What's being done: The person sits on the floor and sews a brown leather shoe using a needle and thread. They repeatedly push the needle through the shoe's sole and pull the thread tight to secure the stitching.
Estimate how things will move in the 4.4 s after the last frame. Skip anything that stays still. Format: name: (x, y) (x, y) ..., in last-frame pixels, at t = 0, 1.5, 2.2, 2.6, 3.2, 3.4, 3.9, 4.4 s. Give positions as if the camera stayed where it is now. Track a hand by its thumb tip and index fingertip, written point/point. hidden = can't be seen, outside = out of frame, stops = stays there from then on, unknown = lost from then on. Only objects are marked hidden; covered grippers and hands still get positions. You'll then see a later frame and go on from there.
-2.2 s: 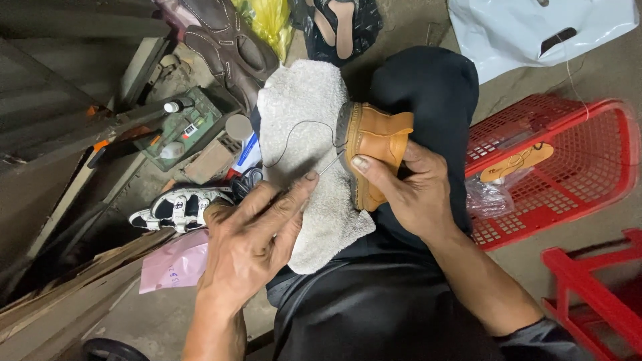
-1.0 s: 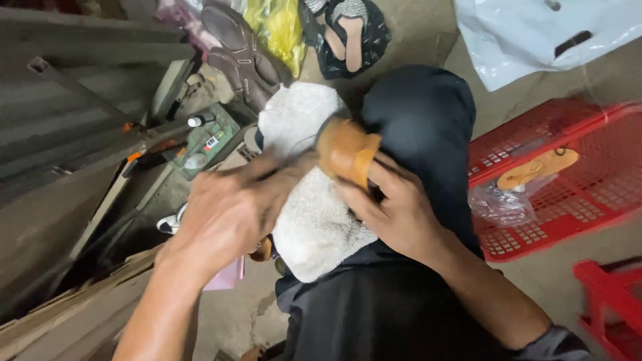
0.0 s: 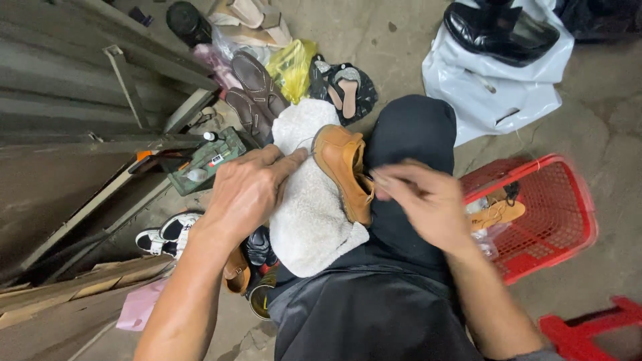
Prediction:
tan leather shoe: (342, 170) (351, 146) (370, 155) (367, 149) (364, 163) (359, 155) (364, 160) (364, 160)
sewing awl needle: (307, 154) hidden (291, 157) (281, 159) (288, 180) (298, 176) (323, 166) hidden
dark sewing thread: hidden hidden (322, 153) (319, 142) (315, 145) (310, 143) (327, 145) (336, 144)
left hand: (282, 172)/(302, 162) (298, 156)/(303, 158) (320, 170)/(278, 170) (292, 169)/(286, 171) (303, 180)/(298, 200) (301, 181)/(291, 208) (318, 166)/(313, 123) (317, 150)/(323, 139)
right hand: (382, 179)/(372, 176) (360, 156)/(344, 155) (435, 145)/(422, 142) (399, 142)/(397, 114) (340, 151)/(340, 123) (341, 152)/(345, 108) (395, 158)/(395, 156) (406, 153)/(394, 147)

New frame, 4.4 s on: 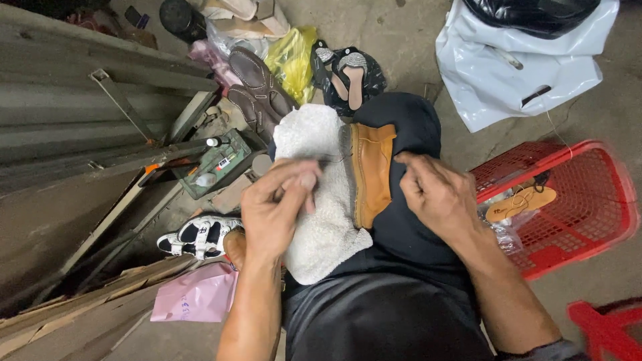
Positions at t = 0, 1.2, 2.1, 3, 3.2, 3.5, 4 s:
tan leather shoe: (369, 172) (361, 174) (364, 169) (349, 169) stops
sewing awl needle: hidden hidden (331, 190) (278, 203) (274, 191) (307, 178) (314, 166)
dark sewing thread: (333, 160) (323, 161) (292, 183) (314, 172) (304, 177) (288, 186) (288, 186)
left hand: (309, 177)/(315, 165) (141, 257)/(113, 249) (336, 170)/(347, 165) (291, 205)/(277, 183) (283, 209)/(282, 194) (301, 206)/(301, 179) (306, 197)/(315, 174)
right hand: (410, 165)/(397, 159) (384, 168)/(397, 182) (393, 180)/(383, 165) (336, 172)/(337, 152) (343, 162)/(342, 147) (337, 166)/(333, 156) (337, 171)/(338, 153)

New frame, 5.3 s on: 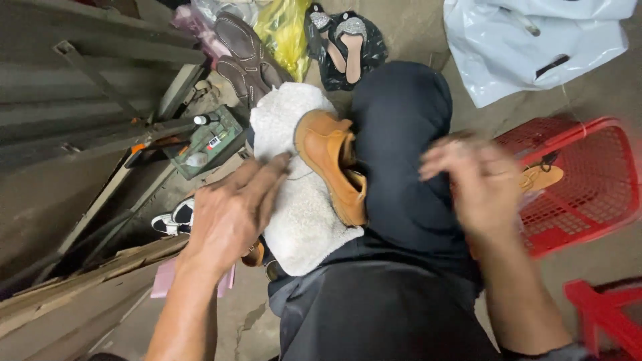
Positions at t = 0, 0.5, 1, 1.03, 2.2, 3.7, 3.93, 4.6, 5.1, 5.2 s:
tan leather shoe: (331, 165) (329, 222) (310, 245) (310, 244) (335, 159) (368, 160) (356, 159) (353, 161) (353, 160) (358, 153)
sewing awl needle: (293, 156) (288, 234) (265, 230) (265, 225) (295, 133) (283, 145) (286, 149) (279, 154) (273, 157) (272, 157)
dark sewing thread: (299, 175) (272, 233) hidden hidden (291, 160) (315, 136) (317, 137) (318, 139) (318, 142) (312, 147)
left hand: (278, 183)/(287, 158) (272, 266)/(279, 232) (247, 255)/(256, 231) (248, 249)/(257, 225) (262, 142)/(282, 151) (313, 163)/(282, 158) (307, 159)/(289, 163) (314, 152)/(312, 162) (289, 169)/(276, 202) (275, 154)/(268, 176)
right hand: (453, 146)/(432, 171) (393, 238)/(386, 229) (374, 318)/(363, 319) (375, 320)/(364, 323) (337, 143)/(325, 134) (460, 127)/(440, 115) (440, 128)/(437, 101) (334, 141)/(338, 85) (333, 141)/(337, 87) (361, 133)/(377, 79)

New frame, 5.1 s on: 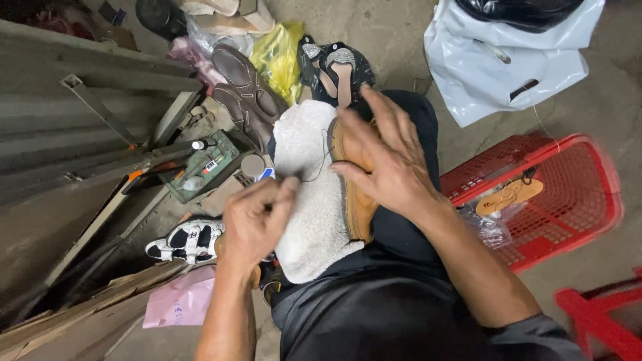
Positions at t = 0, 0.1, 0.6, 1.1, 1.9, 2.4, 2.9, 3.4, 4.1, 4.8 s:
tan leather shoe: (354, 180) (360, 174) (360, 174) (360, 174) (360, 174) (359, 172) (366, 175) (357, 175) (362, 170) (357, 173)
sewing awl needle: (278, 178) (277, 179) (294, 152) (257, 182) (320, 152) (311, 152) (313, 167) (314, 181) (310, 183) (293, 169)
dark sewing thread: (321, 163) (316, 168) (321, 167) (320, 169) (318, 156) (319, 151) (304, 165) (317, 165) (336, 165) (321, 160)
left hand: (295, 190)/(282, 221) (280, 175)/(273, 196) (290, 141)/(279, 111) (293, 181)/(283, 193) (318, 144)/(328, 126) (319, 152)/(326, 148) (179, 198)/(184, 216) (325, 168)/(320, 164) (325, 170)/(336, 160) (307, 194)/(304, 170)
right hand: (334, 163)/(339, 114) (361, 155)/(375, 107) (414, 164)/(408, 161) (448, 109)/(442, 125) (449, 130)/(450, 117) (387, 155)/(374, 136) (409, 143)/(423, 154) (419, 151)/(399, 165) (386, 178)/(367, 171) (351, 185)/(358, 163)

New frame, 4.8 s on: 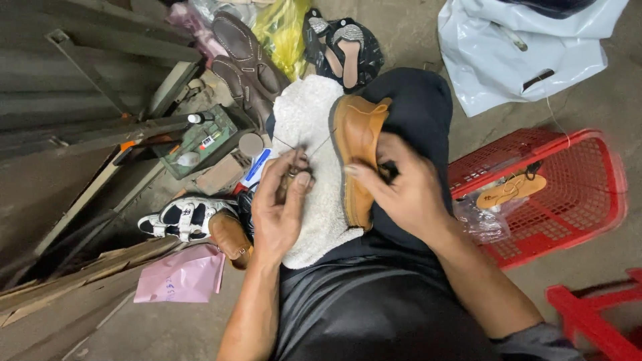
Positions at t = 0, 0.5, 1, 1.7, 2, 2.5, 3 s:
tan leather shoe: (358, 155) (359, 181) (362, 177) (355, 183) (360, 178) (347, 189) (343, 187)
sewing awl needle: (291, 148) (314, 157) (321, 145) (330, 142) (321, 146) (306, 153) (297, 151)
dark sewing thread: (321, 144) (308, 132) (308, 132) (308, 132) (308, 132) (296, 125) (355, 152)
left hand: (304, 175)/(303, 149) (304, 185)/(313, 163) (301, 174)/(315, 158) (300, 172)/(323, 160) (315, 164)/(337, 146) (293, 172)/(302, 161) (282, 169)/(290, 162)
right hand: (351, 167)/(359, 145) (352, 149)/(346, 149) (349, 149)/(341, 136) (347, 158)/(362, 169) (354, 150)/(369, 168) (461, 128)/(456, 140) (397, 175)/(389, 173)

